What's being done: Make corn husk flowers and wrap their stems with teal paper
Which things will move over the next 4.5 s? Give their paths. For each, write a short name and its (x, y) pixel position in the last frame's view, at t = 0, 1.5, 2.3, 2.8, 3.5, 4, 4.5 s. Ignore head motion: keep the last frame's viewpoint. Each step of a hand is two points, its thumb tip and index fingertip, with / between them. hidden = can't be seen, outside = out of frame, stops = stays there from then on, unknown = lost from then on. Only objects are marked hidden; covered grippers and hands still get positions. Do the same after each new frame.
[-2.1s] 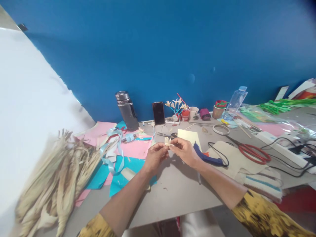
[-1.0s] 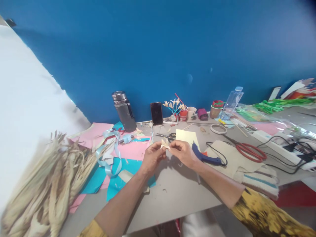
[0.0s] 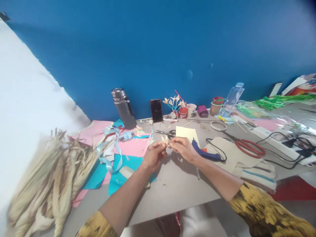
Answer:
small corn husk flower: (165, 140) (166, 141) (165, 146) (158, 139) (156, 135) (158, 138) (159, 138)
left hand: (167, 144)/(165, 148) (168, 144)/(167, 147) (168, 146)/(166, 146) (161, 142)/(156, 143) (156, 138)/(154, 139) (159, 142)/(156, 142) (160, 141)/(157, 142)
right hand: (170, 144)/(171, 149) (171, 144)/(169, 146) (168, 147)/(170, 148) (172, 124)/(172, 123) (167, 122)/(169, 123) (171, 134)/(170, 138) (167, 136)/(168, 138)

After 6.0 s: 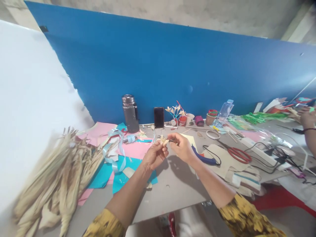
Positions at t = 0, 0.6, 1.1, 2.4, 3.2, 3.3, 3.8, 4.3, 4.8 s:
right hand: (172, 144)/(167, 138) (170, 142)/(168, 141) (167, 143)/(168, 145) (166, 143)/(168, 147) (171, 148)/(169, 149) (171, 146)/(168, 144) (170, 142)/(168, 144) (170, 144)/(169, 145) (172, 143)/(171, 148)

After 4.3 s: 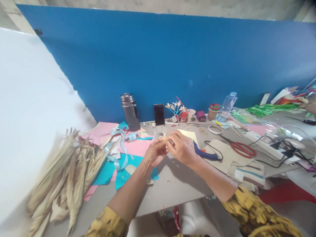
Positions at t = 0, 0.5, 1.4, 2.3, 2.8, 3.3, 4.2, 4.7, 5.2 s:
left hand: (167, 142)/(164, 142) (167, 143)/(163, 141) (169, 143)/(163, 143) (170, 145)/(169, 147) (169, 145)/(168, 150) (166, 144)/(168, 149) (166, 144)/(166, 146) (169, 143)/(169, 145) (167, 145)/(169, 146)
right hand: (169, 141)/(168, 142) (171, 140)/(170, 145) (172, 140)/(170, 144) (172, 142)/(172, 140) (171, 143)/(170, 142) (175, 145)/(172, 144) (174, 144)/(174, 146) (175, 144)/(173, 144) (171, 143)/(172, 150)

